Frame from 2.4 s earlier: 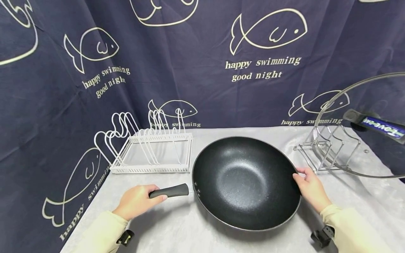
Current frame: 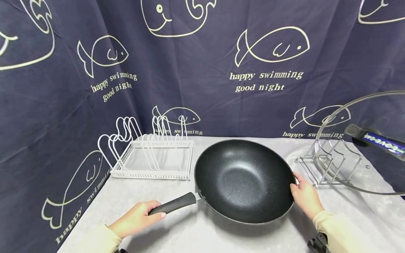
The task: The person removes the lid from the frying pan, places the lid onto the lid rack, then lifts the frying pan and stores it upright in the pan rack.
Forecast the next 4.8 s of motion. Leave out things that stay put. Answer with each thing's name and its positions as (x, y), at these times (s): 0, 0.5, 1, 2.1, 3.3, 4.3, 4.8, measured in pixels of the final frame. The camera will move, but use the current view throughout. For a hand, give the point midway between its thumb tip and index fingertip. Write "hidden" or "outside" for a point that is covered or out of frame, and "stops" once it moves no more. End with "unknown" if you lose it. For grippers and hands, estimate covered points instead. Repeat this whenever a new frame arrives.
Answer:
black frying pan: (242, 183) (242, 176) (242, 176) (240, 168) (240, 162) (238, 160) (236, 159)
left hand: (168, 216) (172, 216) (173, 214) (186, 215) (202, 219) (213, 223) (223, 225)
right hand: (299, 178) (294, 168) (294, 181) (291, 169) (290, 167) (284, 167) (283, 165)

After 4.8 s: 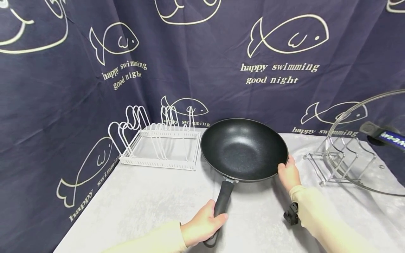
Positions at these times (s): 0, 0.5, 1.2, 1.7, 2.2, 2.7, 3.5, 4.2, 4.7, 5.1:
left hand: (228, 217) (229, 216) (241, 208) (247, 210) (254, 212) (248, 191) (253, 182) stops
right hand: (291, 161) (289, 164) (287, 155) (285, 157) (285, 156) (259, 188) (241, 208) (238, 213) stops

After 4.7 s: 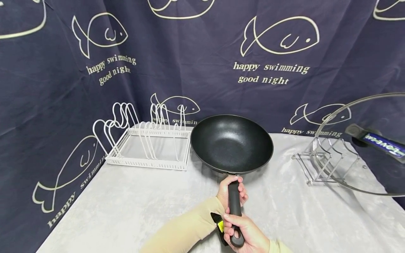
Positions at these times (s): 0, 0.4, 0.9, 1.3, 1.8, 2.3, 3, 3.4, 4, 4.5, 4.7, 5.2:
left hand: (244, 180) (245, 183) (245, 189) (246, 190) (246, 189) (246, 190) (247, 192) (247, 191) (243, 189) stops
right hand: (229, 216) (229, 215) (228, 219) (229, 224) (227, 226) (228, 226) (231, 229) (230, 229) (229, 230) (231, 230) (233, 231) (233, 226)

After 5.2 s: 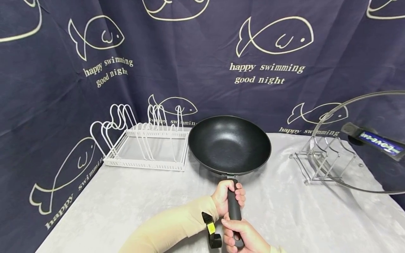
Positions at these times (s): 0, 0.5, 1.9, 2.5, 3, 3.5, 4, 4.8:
black frying pan: (230, 148) (229, 148) (224, 140) (225, 134) (223, 129) (224, 120) (230, 118) (228, 115)
left hand: (239, 190) (237, 191) (240, 198) (242, 192) (242, 186) (238, 182) stops
right hand: (229, 225) (230, 226) (234, 241) stops

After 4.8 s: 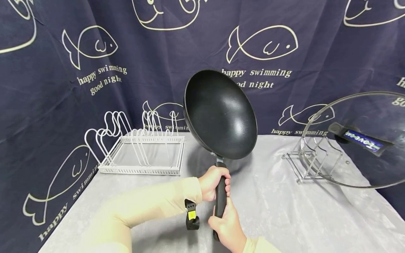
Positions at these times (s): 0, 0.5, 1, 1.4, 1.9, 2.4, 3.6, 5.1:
black frying pan: (220, 118) (212, 114) (205, 112) (213, 107) (203, 94) (189, 75) (151, 65) (149, 83)
left hand: (233, 180) (231, 176) (226, 177) (224, 180) (220, 171) (207, 158) (174, 166) (172, 172)
right hand: (217, 213) (215, 214) (212, 215) (212, 217) (210, 210) (199, 198) (164, 207) (164, 212)

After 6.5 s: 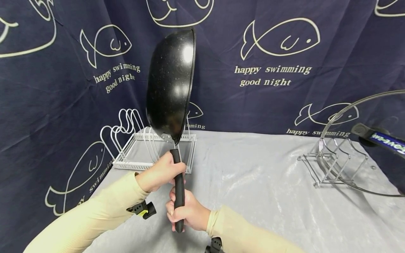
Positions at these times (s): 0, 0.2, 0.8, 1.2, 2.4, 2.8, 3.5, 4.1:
black frying pan: (170, 89) (162, 87) (154, 84) (158, 88) (176, 96) (179, 97) (180, 99) (177, 100)
right hand: (177, 209) (179, 209) (176, 209) (175, 212) (179, 210) (180, 208) (172, 208) (166, 209)

